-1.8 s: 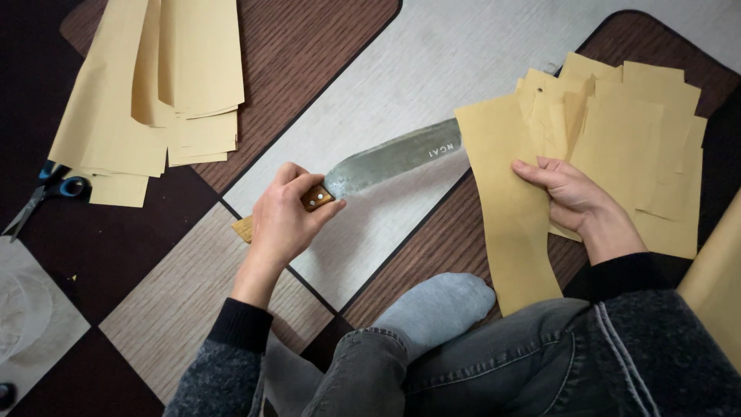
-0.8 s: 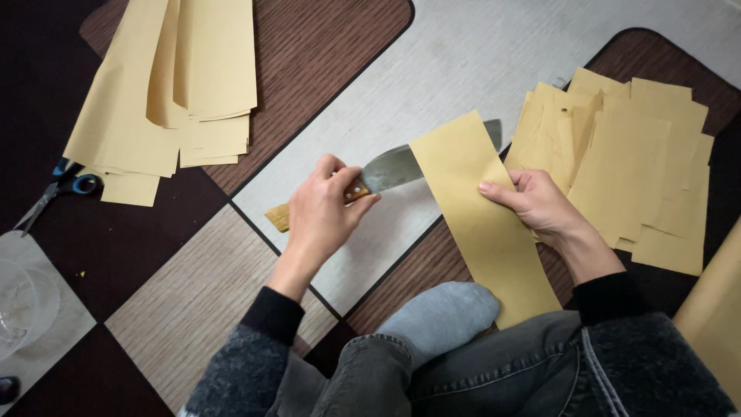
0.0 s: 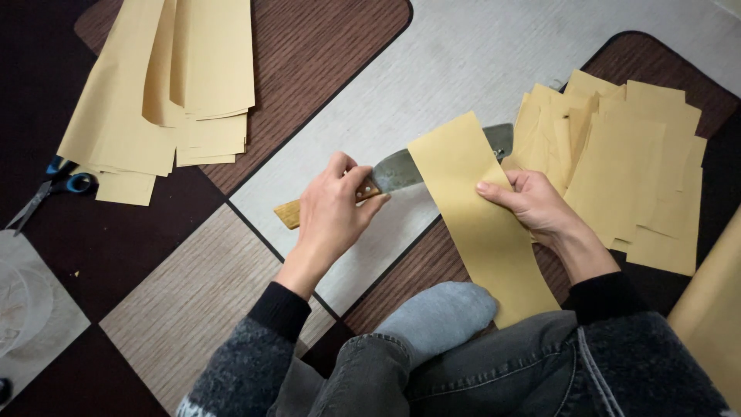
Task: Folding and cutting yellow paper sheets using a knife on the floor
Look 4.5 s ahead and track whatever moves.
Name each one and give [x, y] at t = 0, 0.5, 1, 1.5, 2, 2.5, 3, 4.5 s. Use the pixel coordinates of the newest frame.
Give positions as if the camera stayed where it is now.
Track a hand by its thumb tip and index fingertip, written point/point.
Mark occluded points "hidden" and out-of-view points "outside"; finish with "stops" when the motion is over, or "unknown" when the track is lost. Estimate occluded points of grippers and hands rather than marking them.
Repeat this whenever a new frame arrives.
knife with wooden handle: [394, 173] [345, 173] [396, 171] [346, 174] [387, 173] [348, 177] [384, 169] [378, 177]
left hand: [382, 200]/[370, 174] [328, 206]/[314, 177] [389, 199]/[379, 172] [338, 204]/[323, 177] [384, 196]/[374, 171] [343, 204]/[331, 177] [376, 196]/[365, 170] [380, 202]/[370, 176]
right hand: [484, 192]/[487, 195] [489, 187]/[492, 191] [485, 191]/[489, 195] [489, 189]/[492, 191] [483, 197]/[485, 201] [487, 192]/[490, 196] [479, 199]/[483, 202] [474, 203]/[477, 207]

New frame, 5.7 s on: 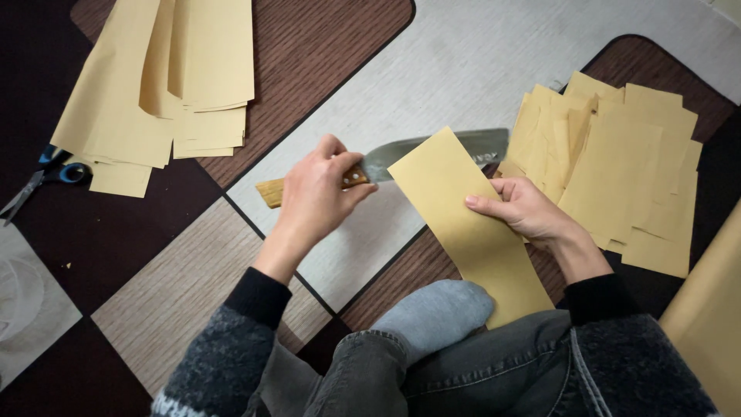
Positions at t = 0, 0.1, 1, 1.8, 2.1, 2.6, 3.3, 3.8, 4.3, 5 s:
knife with wooden handle: [380, 161] [373, 160] [321, 146] [299, 156] stops
folded yellow paper strip: [470, 226] [470, 226] [473, 227] [481, 220] [479, 201] [406, 170] [408, 185] [406, 184] [406, 188] [414, 201]
left hand: [372, 191]/[361, 162] [363, 190]/[352, 160] [314, 178]/[294, 156] [361, 175]/[348, 150] [425, 187]/[401, 147] [339, 126]/[345, 135] [365, 189]/[369, 152] [429, 227]/[436, 189] [447, 244]/[432, 197] [377, 215]/[382, 180]
right hand: [472, 205]/[474, 206] [472, 203]/[475, 205] [474, 208]/[473, 205] [494, 178]/[491, 162] [502, 163]/[494, 177] [462, 224]/[465, 220] [460, 198]/[457, 198] [455, 203]/[454, 206] [455, 196]/[455, 205] [459, 200]/[460, 210]

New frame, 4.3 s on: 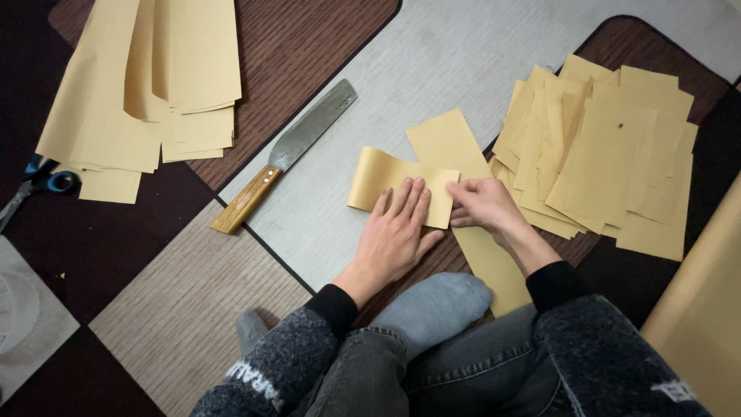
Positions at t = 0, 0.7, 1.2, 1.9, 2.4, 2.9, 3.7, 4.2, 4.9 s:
folded yellow paper strip: [399, 181] [408, 193] [408, 194] [407, 194] [411, 196] [426, 203] [427, 198] stops
left hand: [443, 236]/[426, 189] [371, 210]/[374, 174] [368, 208]/[371, 173] [369, 208]/[372, 174] [371, 209]/[374, 175] [387, 215]/[392, 180] [380, 236]/[384, 199] stops
right hand: [450, 186]/[451, 196] [454, 190]/[456, 200] [453, 192]/[456, 200] [454, 192]/[457, 201] [456, 194]/[460, 201] [457, 189]/[459, 187] [396, 193]/[391, 175] [388, 189]/[381, 186] [397, 170]/[389, 161]

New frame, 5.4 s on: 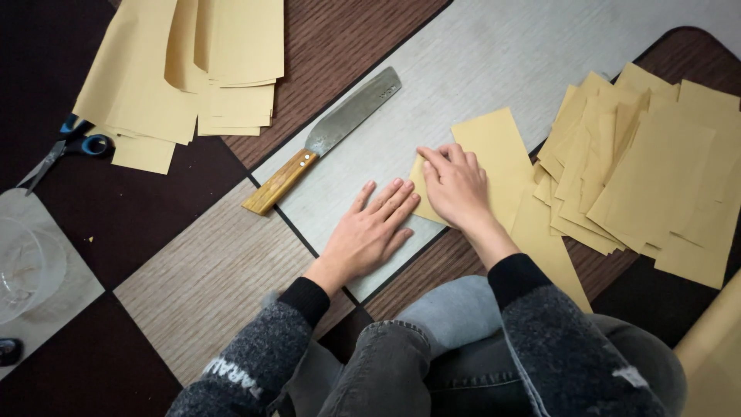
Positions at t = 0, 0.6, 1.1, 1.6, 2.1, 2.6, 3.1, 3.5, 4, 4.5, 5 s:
folded yellow paper strip: [465, 195] [462, 193] [459, 191] [456, 190] [447, 189] [455, 192] [459, 199] [467, 195] [471, 214] [491, 193] [491, 184]
left hand: [411, 232]/[418, 194] [408, 192]/[415, 176] [396, 213]/[405, 201] [388, 230]/[398, 225] [392, 207]/[387, 190] [424, 186]/[417, 180] [426, 159]/[425, 166] [419, 150]/[415, 159] [422, 168]/[410, 181] [310, 166]/[290, 128] [310, 177]/[296, 132]
right hand: [428, 167]/[419, 155] [425, 175]/[416, 165] [427, 173]/[416, 162] [428, 174]/[418, 160] [458, 196]/[469, 156] [454, 195]/[481, 146] [476, 167]/[477, 166] [467, 199]/[471, 200] [471, 214]/[474, 217] [499, 190]/[493, 193] [502, 185]/[494, 186]

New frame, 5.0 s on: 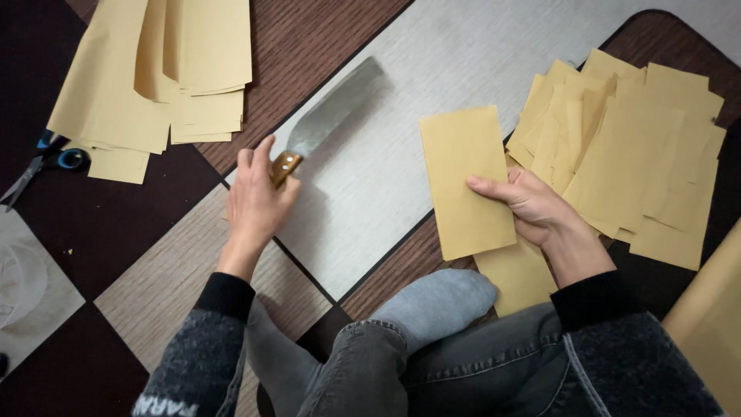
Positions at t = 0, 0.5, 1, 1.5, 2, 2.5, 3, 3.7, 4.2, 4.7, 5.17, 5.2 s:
knife with wooden handle: [304, 138] [337, 153] [334, 160] [334, 161] [348, 165] [388, 164] [379, 167] [358, 167] [386, 167] [353, 164] [393, 168] [394, 167]
folded yellow paper strip: [467, 183] [497, 169] [501, 165] [500, 166] [484, 177] [462, 192] [469, 191] [475, 190] [467, 193] [475, 190] [466, 194] [466, 195]
left hand: [289, 183]/[273, 139] [314, 191]/[295, 167] [309, 198]/[296, 170] [309, 198]/[296, 171] [324, 200]/[312, 173] [369, 194]/[356, 168] [359, 198]/[348, 173] [335, 201]/[325, 173] [367, 199]/[356, 171] [329, 196]/[318, 168] [373, 194]/[363, 167] [376, 193]/[365, 166]
right hand: [477, 184]/[470, 185] [509, 171]/[500, 172] [513, 167]/[502, 168] [511, 167]/[501, 169] [491, 179]/[491, 179] [467, 195]/[469, 194] [471, 194]/[475, 194] [476, 192]/[481, 193] [470, 195]/[474, 192] [477, 192]/[482, 191] [468, 200]/[472, 194] [468, 200]/[471, 195]

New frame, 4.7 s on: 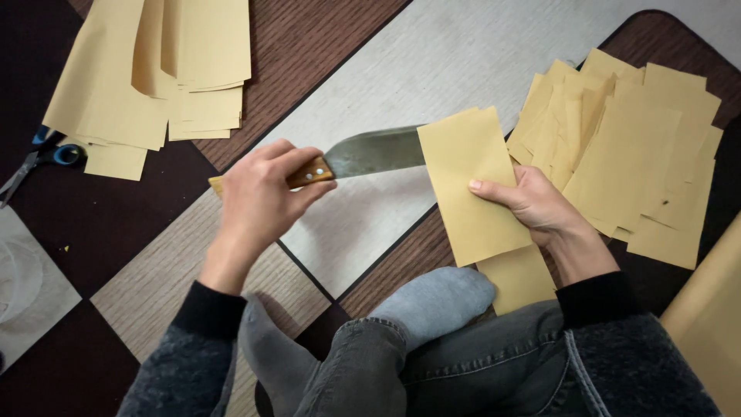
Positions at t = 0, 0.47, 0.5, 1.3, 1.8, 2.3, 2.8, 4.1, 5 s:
knife with wooden handle: [353, 156] [395, 161] [395, 160] [379, 165] [381, 156] [383, 159] [372, 153] [359, 154] [282, 136]
folded yellow paper strip: [475, 186] [465, 190] [465, 191] [466, 193] [467, 192] [465, 199] [462, 202] [456, 208] [457, 195]
left hand: [328, 189]/[317, 161] [373, 188]/[363, 160] [376, 187]/[365, 160] [356, 196]/[346, 169] [357, 186]/[348, 157] [362, 188]/[354, 160] [347, 183]/[338, 155] [333, 183]/[327, 152] [282, 165]/[257, 141]
right hand: [476, 188]/[481, 188] [468, 196]/[471, 190] [467, 196]/[470, 191] [466, 195]/[471, 193] [470, 196]/[474, 191] [469, 200]/[472, 196] [466, 201]/[471, 199] [460, 210]/[467, 209] [459, 205]/[463, 201]

